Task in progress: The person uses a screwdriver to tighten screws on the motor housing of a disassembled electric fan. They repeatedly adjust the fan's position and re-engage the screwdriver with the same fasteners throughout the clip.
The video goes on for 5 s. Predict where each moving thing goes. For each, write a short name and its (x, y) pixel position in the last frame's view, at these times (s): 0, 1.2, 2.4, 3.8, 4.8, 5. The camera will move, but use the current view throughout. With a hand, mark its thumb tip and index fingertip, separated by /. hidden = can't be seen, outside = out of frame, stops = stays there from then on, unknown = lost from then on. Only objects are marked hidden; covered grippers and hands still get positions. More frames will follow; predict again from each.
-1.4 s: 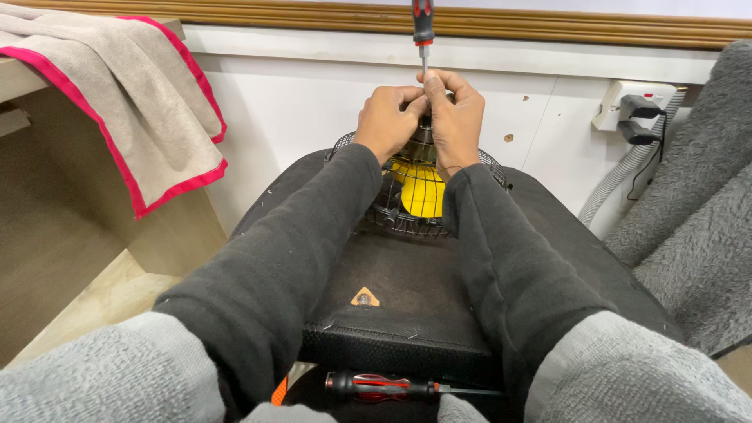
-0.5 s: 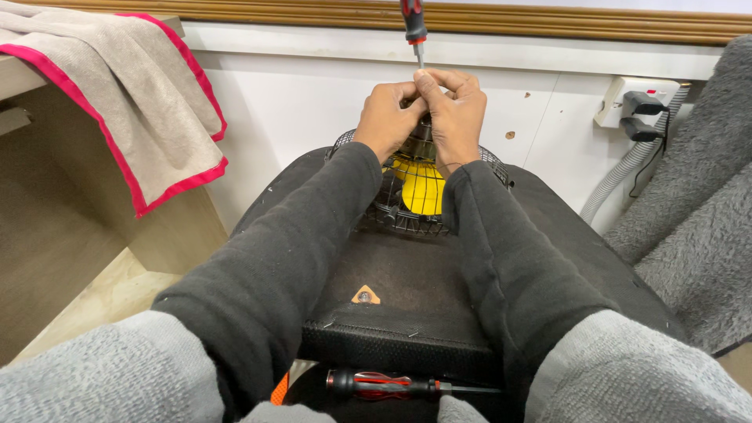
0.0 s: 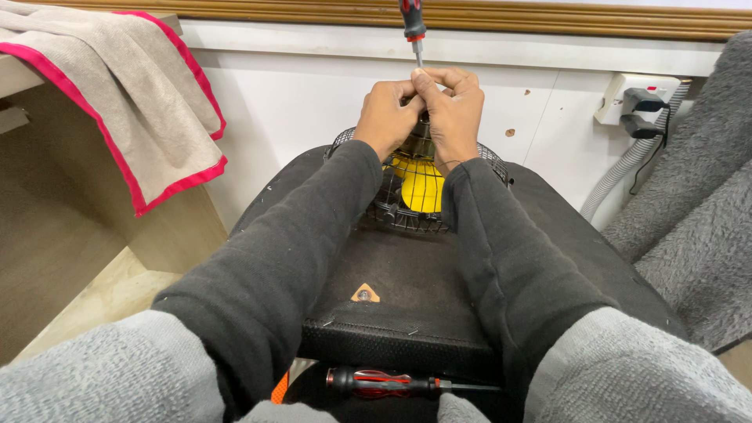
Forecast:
red and black screwdriver: (415, 34) (417, 34) (426, 37) (428, 35) (415, 47) (404, 48)
right hand: (416, 77)/(418, 74) (419, 75)/(416, 76) (428, 76)/(421, 77) (424, 72)/(427, 72) (417, 83)/(431, 84) (415, 79)/(420, 80)

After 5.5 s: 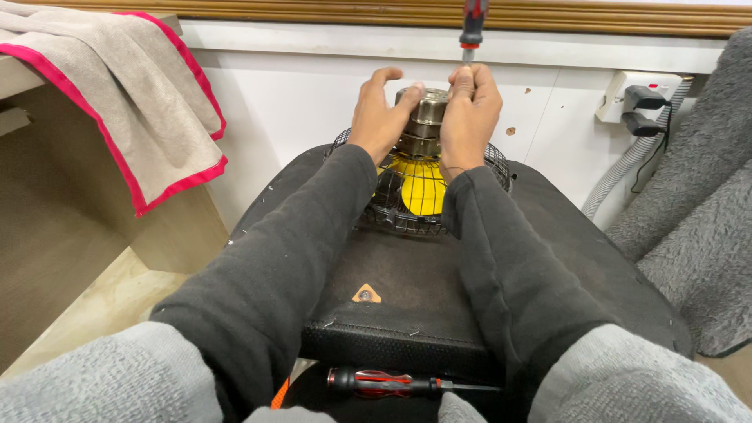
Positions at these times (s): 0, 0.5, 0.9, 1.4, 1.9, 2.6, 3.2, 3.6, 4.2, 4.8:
red and black screwdriver: (471, 41) (547, 95) (546, 94) (537, 150) (517, 148) (519, 156) (519, 174) (519, 183) (533, 137) (527, 142)
electric fan with yellow blades: (418, 168) (424, 158) (426, 155) (426, 159) (424, 160) (424, 167) (429, 186) (425, 199) (431, 173) (431, 175)
left hand: (419, 87)/(397, 69) (412, 75)/(398, 87) (406, 77)/(400, 84) (412, 86)/(415, 90) (404, 92)/(409, 100) (407, 102)/(412, 109) (409, 126)/(413, 131) (405, 144)/(412, 146) (413, 108)/(405, 118) (415, 112)/(416, 109)
right hand: (465, 66)/(452, 83) (537, 121)/(521, 131) (538, 126)/(524, 134) (531, 172)/(525, 176) (519, 162)/(508, 171) (520, 171)/(510, 182) (520, 186)/(510, 195) (516, 196)/(506, 208) (534, 150)/(521, 165) (527, 153)/(515, 169)

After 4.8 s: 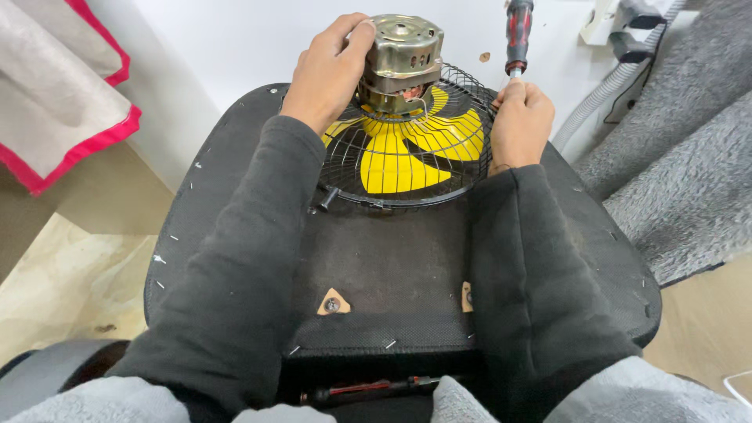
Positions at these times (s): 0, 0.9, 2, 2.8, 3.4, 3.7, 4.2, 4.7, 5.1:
red and black screwdriver: (516, 62) outside outside outside outside outside outside outside outside
left hand: (366, 29)/(367, 24) (374, 34)/(362, 20) (386, 42)/(401, 43) (383, 51)/(404, 47) (388, 53)/(406, 54) (391, 51)/(407, 52) (414, 58)/(410, 48) (411, 56)/(406, 54) (409, 65)/(410, 51)
right hand: (516, 78)/(500, 101) outside/(467, 17) outside/(433, 18) outside/(430, 22) outside/(433, 22) outside/(430, 25) outside/(421, 10) (407, 2)/(410, 17) (421, 3)/(433, 25)

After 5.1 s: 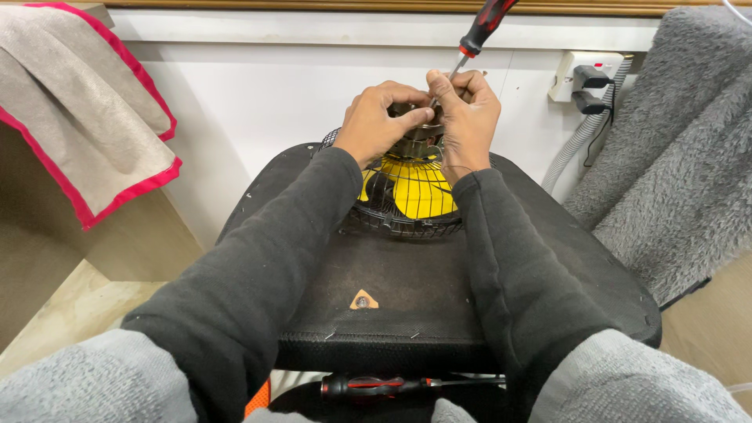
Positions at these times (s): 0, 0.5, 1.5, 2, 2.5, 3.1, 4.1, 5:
red and black screwdriver: (470, 47) (468, 46) (480, 54) (495, 57) (486, 54) (504, 60) (481, 57) (473, 49)
left hand: (426, 115)/(427, 106) (423, 111)/(422, 105) (428, 106)/(429, 98) (415, 103)/(425, 98) (419, 104)/(426, 103) (418, 109)/(425, 106) (401, 116)/(424, 100) (428, 114)/(430, 102)
right hand: (436, 72)/(445, 88) (443, 70)/(433, 71) (452, 72)/(438, 76) (465, 74)/(451, 80) (459, 73)/(445, 82) (473, 73)/(458, 82) (457, 73)/(441, 84) (447, 71)/(435, 79)

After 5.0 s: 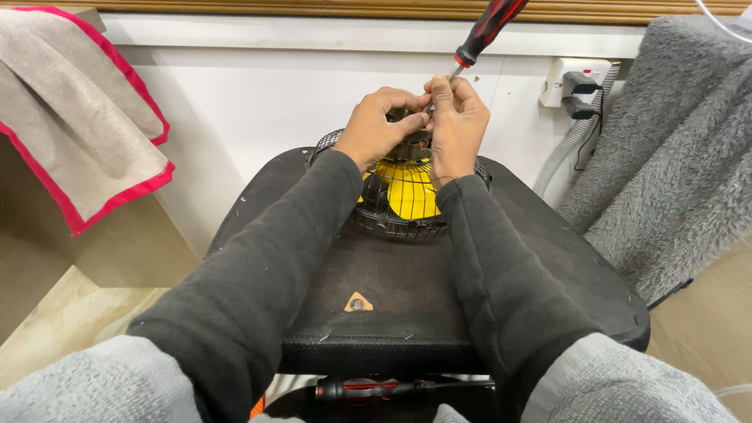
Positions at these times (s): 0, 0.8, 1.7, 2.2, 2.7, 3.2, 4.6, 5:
red and black screwdriver: (465, 56) (438, 51) (423, 51) (427, 50) (448, 51) (447, 49) (441, 55) (435, 51)
left hand: (422, 120)/(424, 108) (420, 114)/(416, 111) (420, 116)/(420, 111) (419, 112)/(419, 108) (418, 112)/(421, 113) (426, 112)/(421, 108) (420, 102)/(423, 84) (421, 98)/(426, 90)
right hand: (440, 77)/(429, 86) (418, 82)/(414, 81) (415, 86)/(410, 82) (418, 84)/(410, 85) (434, 76)/(417, 77) (425, 78)/(420, 82) (422, 77)/(413, 73) (426, 79)/(415, 78)

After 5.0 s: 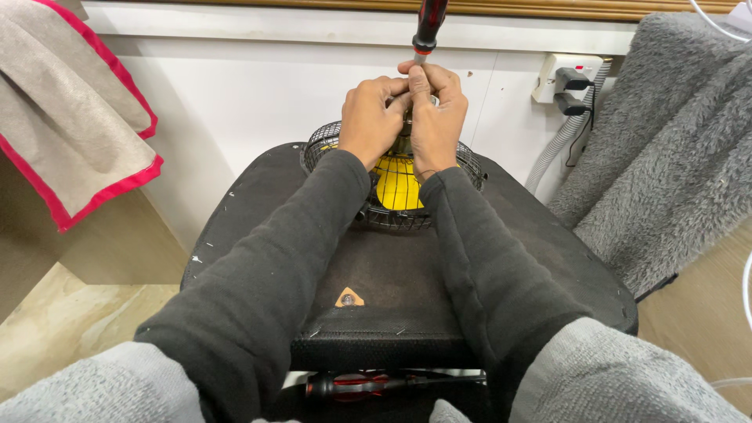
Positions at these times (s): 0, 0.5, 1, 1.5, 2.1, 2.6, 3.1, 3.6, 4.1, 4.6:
red and black screwdriver: (424, 43) (434, 48) (441, 52) (430, 44) (413, 42) (410, 42) (414, 43) (416, 43) (426, 46) (423, 45)
left hand: (411, 91)/(415, 83) (409, 98)/(407, 87) (410, 98)/(414, 88) (410, 99)/(415, 94) (406, 95)/(415, 95) (408, 97)/(416, 98) (411, 96)/(419, 99) (410, 96)/(420, 96) (413, 95)/(421, 108) (417, 95)/(423, 100)
right hand: (415, 72)/(404, 70) (414, 70)/(415, 76) (420, 68)/(400, 61) (412, 73)/(401, 78) (406, 76)/(398, 76) (401, 80)/(396, 78) (405, 79)/(395, 81) (407, 79)/(398, 79) stops

